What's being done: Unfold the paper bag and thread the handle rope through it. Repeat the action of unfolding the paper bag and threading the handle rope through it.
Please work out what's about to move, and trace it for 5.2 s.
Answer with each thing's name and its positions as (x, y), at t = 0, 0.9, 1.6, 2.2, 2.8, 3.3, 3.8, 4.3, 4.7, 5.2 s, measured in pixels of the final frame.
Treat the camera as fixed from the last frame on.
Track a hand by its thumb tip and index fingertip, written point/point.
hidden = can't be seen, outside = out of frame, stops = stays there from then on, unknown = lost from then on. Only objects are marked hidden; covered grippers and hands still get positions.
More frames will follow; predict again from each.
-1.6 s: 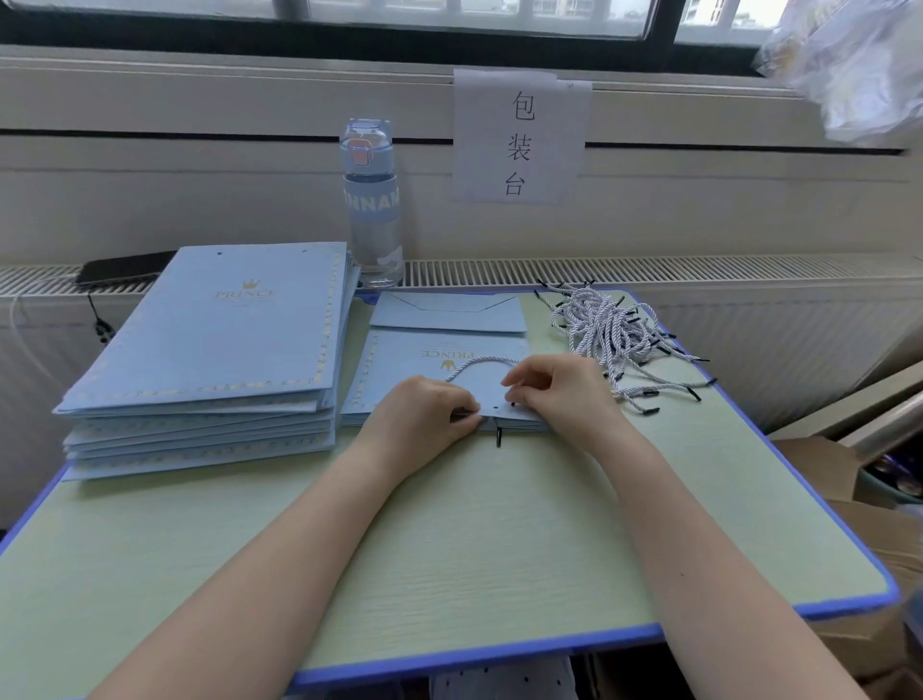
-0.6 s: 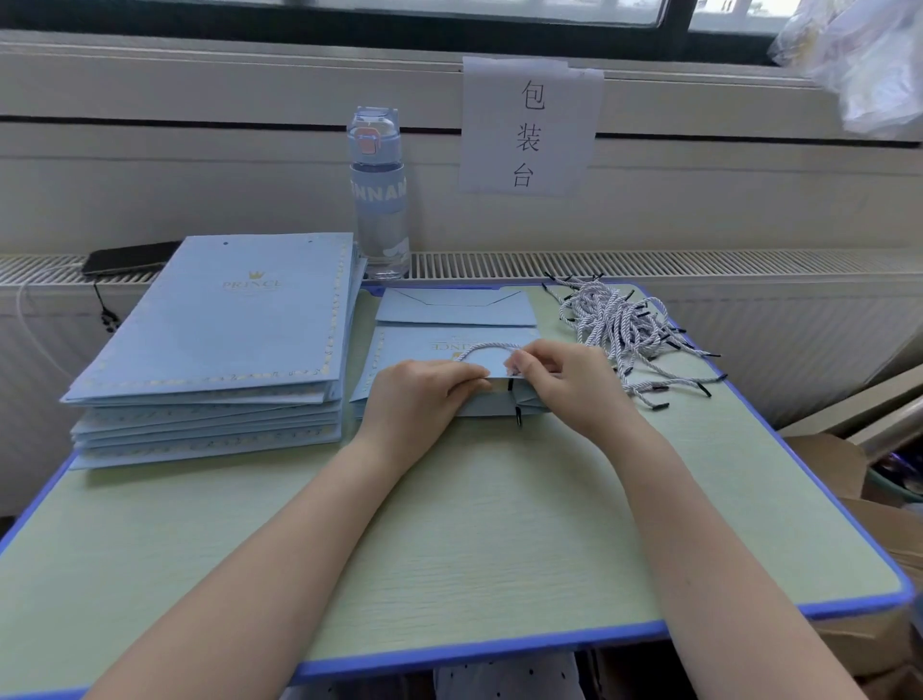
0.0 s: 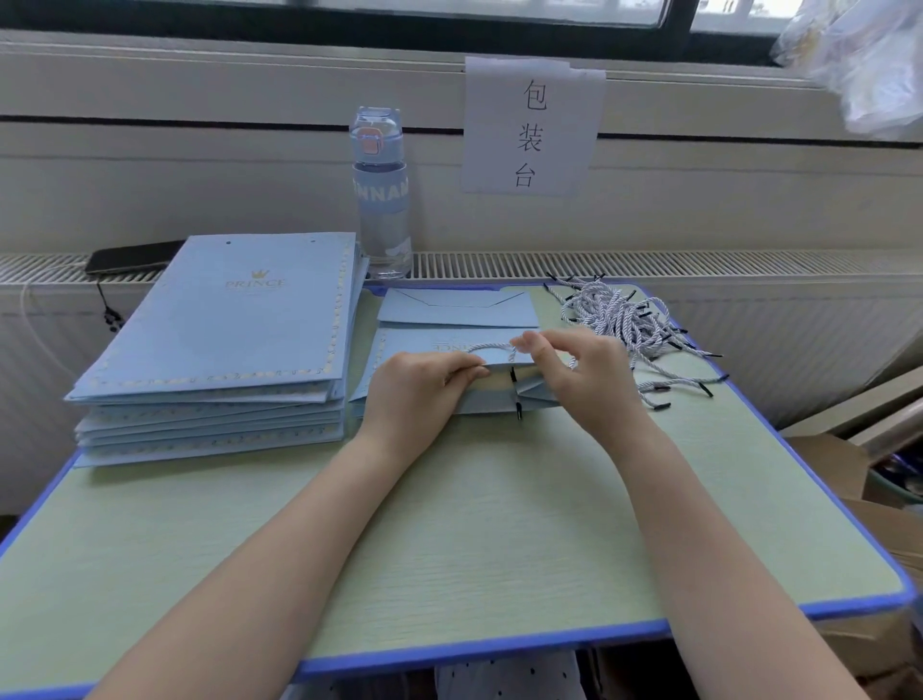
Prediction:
light blue paper bag: (454, 339) (431, 339) (443, 323) (493, 278) (489, 270) (531, 227) (489, 296) (461, 350) stops
white braided handle rope: (489, 345) (469, 341) (471, 312) hidden hidden hidden hidden hidden hidden hidden
left hand: (482, 363)/(477, 362) (472, 359)/(471, 357) (485, 361)/(478, 354) (425, 300)/(373, 253) (364, 263)/(365, 261) (426, 298)/(421, 265) (424, 332)/(405, 278) (467, 393)/(422, 346) (463, 357)/(444, 300) (345, 334)/(314, 305)
right hand: (525, 330)/(513, 344) (498, 375)/(506, 383) (538, 358)/(517, 337) (581, 297)/(589, 286) (566, 306)/(565, 295) (617, 282)/(602, 273) (563, 343)/(577, 299) (505, 385)/(522, 355) (490, 371)/(498, 319) (475, 379)/(475, 323)

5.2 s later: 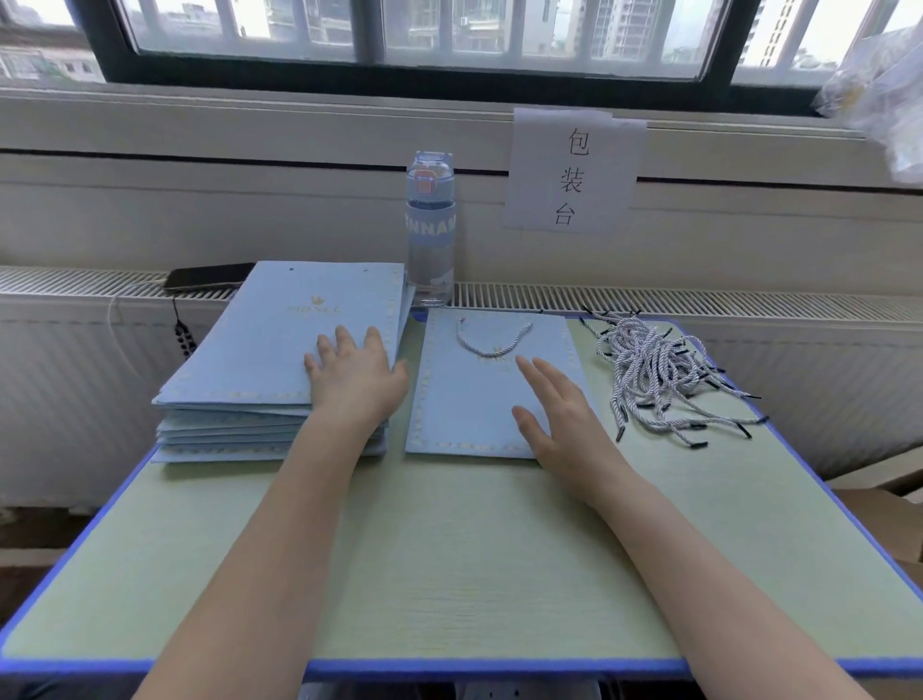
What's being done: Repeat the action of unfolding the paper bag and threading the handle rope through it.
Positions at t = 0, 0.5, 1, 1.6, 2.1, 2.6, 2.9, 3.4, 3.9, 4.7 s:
light blue paper bag: (301, 325) (302, 327) (431, 307) (501, 370) (494, 331) (504, 326) (524, 320) (527, 300) (522, 309) (527, 352)
left hand: (393, 357)/(366, 328) (388, 358)/(367, 353) (457, 354)/(449, 373) (525, 488)/(515, 395) (480, 379)/(509, 383) (481, 347)/(504, 343) (494, 324)/(486, 305) (535, 373)/(550, 316) (490, 338)/(495, 335) (502, 411)/(497, 373)
right hand: (514, 406)/(516, 353) (511, 417)/(506, 379) (534, 374)/(551, 327) (552, 392)/(569, 360) (580, 393)/(570, 356) (596, 371)/(587, 356) (641, 337)/(636, 331) (585, 352)/(581, 352) (593, 367)/(555, 339) (531, 410)/(519, 390)

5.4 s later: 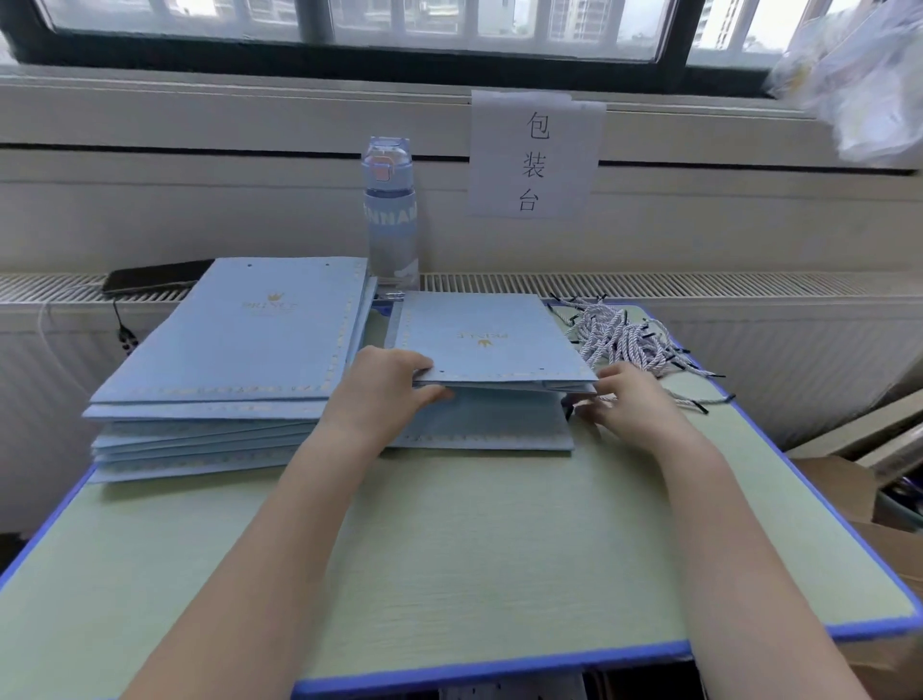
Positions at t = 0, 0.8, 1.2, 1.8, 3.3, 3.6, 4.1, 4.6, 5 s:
white braided handle rope: hidden (530, 382) (574, 322) (527, 388) (509, 386) (494, 366) (579, 343) (538, 348) (543, 347)
left hand: (453, 388)/(422, 387) (460, 414)/(449, 399) (458, 400)/(454, 414) (453, 396)/(470, 385) (462, 384)/(461, 388) (455, 373)/(459, 377) (452, 364)/(457, 367) (446, 360)/(450, 359) (419, 346)/(423, 347)
right hand: (573, 411)/(571, 400) (519, 387)/(504, 380) (568, 326)/(560, 308) (491, 344)/(476, 347) (490, 394)/(466, 394) (480, 381)/(463, 361) (464, 370)/(467, 379) (551, 370)/(513, 322) (556, 364)/(553, 349)

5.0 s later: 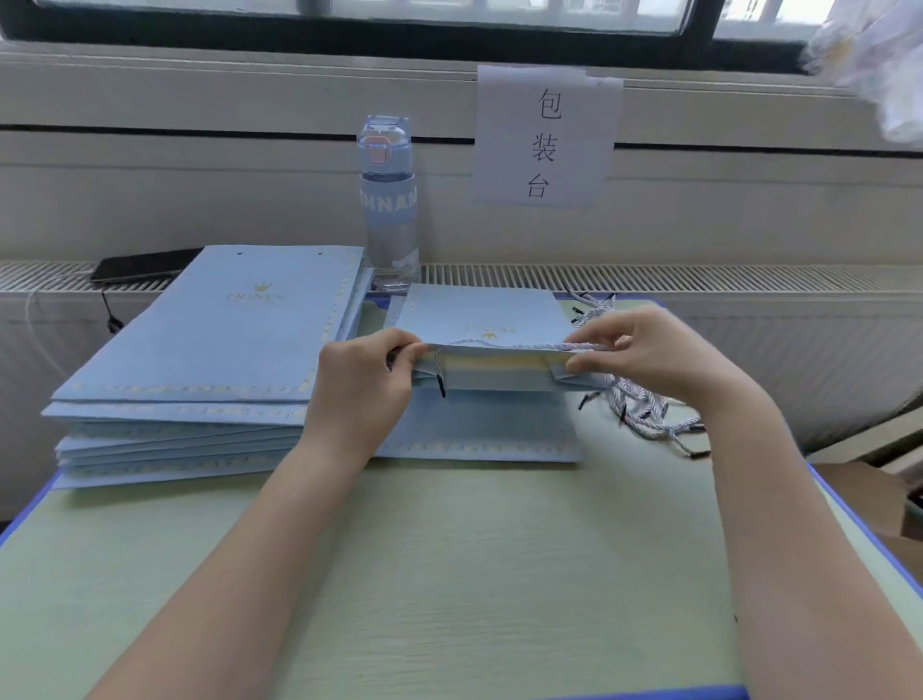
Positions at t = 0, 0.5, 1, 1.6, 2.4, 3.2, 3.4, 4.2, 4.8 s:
white braided handle rope: (548, 346) (598, 318) (566, 387) (514, 374) (512, 368) (513, 368) (511, 366) (528, 383) (513, 368)
left hand: (411, 344)/(416, 345) (404, 340)/(411, 339) (465, 390)/(482, 384) (512, 396)/(501, 393) (501, 401)/(501, 393) (503, 364)/(493, 365) (501, 367)/(492, 367) (498, 368)/(500, 375) (490, 371)/(493, 368)
right hand: (562, 365)/(559, 349) (704, 305)/(680, 322) (614, 332)/(610, 354) (516, 366)/(520, 374) (511, 375)/(532, 396) (520, 341)/(507, 368) (516, 358)/(541, 392) (536, 387)/(489, 387) (536, 386)/(536, 371)

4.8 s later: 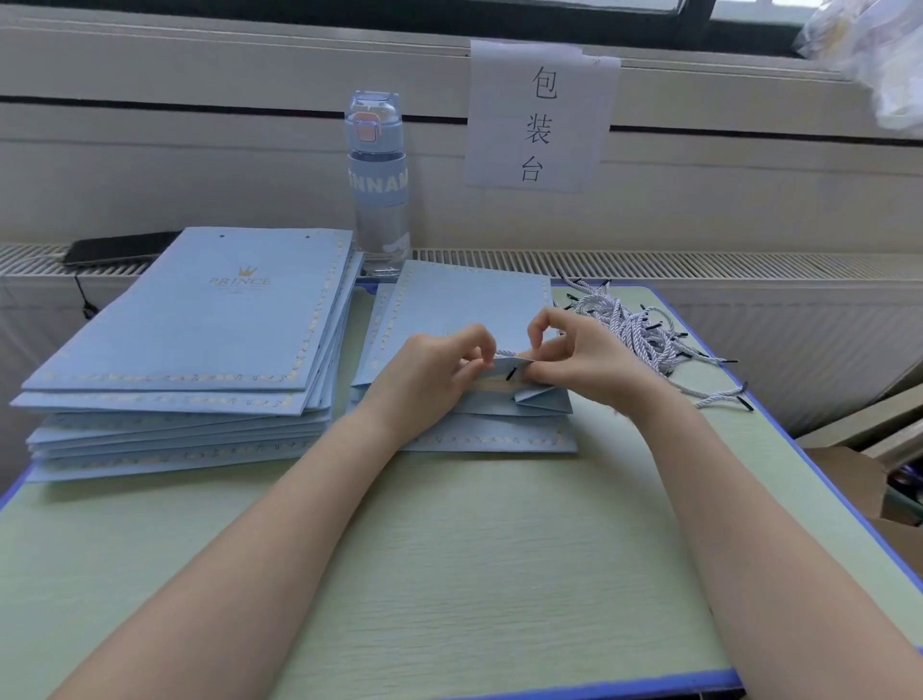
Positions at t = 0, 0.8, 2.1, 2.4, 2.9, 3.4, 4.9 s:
light blue paper bag: (470, 315) (459, 304) (500, 312) (506, 316) (506, 316) (500, 317) (499, 300)
white braided handle rope: (509, 355) (486, 341) (529, 319) (525, 328) (566, 273) (506, 357) (572, 340)
left hand: (485, 358)/(488, 355) (488, 343)/(476, 345) (465, 350)/(469, 357) (481, 380)/(464, 304) (485, 387)/(432, 377) (486, 396)/(434, 382) (502, 326)/(486, 312)
right hand: (532, 373)/(532, 358) (501, 338)/(499, 335) (573, 308)/(571, 282) (560, 324)/(557, 277) (604, 270)/(621, 237) (533, 407)/(509, 368) (570, 316)/(556, 322)

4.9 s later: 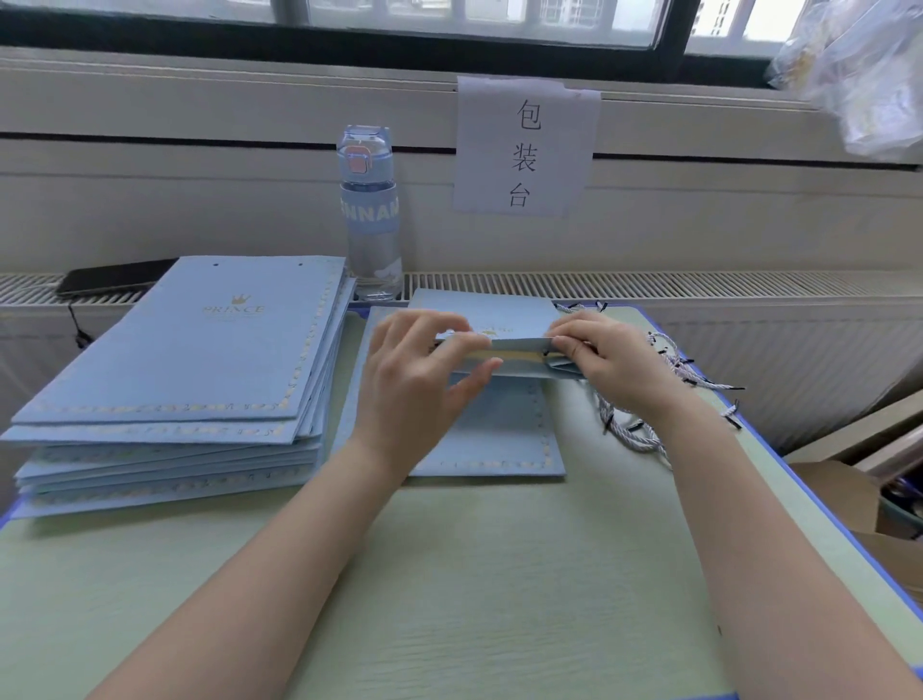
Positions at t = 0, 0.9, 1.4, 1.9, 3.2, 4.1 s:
light blue paper bag: (487, 325) (464, 332) (464, 337) (469, 339) (456, 334) (473, 346)
white braided handle rope: (560, 362) (490, 374) (519, 393) (527, 411) (534, 365) (505, 395)
left hand: (490, 352)/(474, 338) (454, 357)/(450, 363) (451, 364)/(452, 372) (444, 391)/(462, 389) (467, 350)/(462, 350) (475, 409)/(468, 406)
right hand: (557, 339)/(544, 345) (499, 367)/(493, 354) (513, 378)/(502, 362) (528, 369)/(514, 363) (509, 368)/(505, 369) (523, 387)/(508, 385)

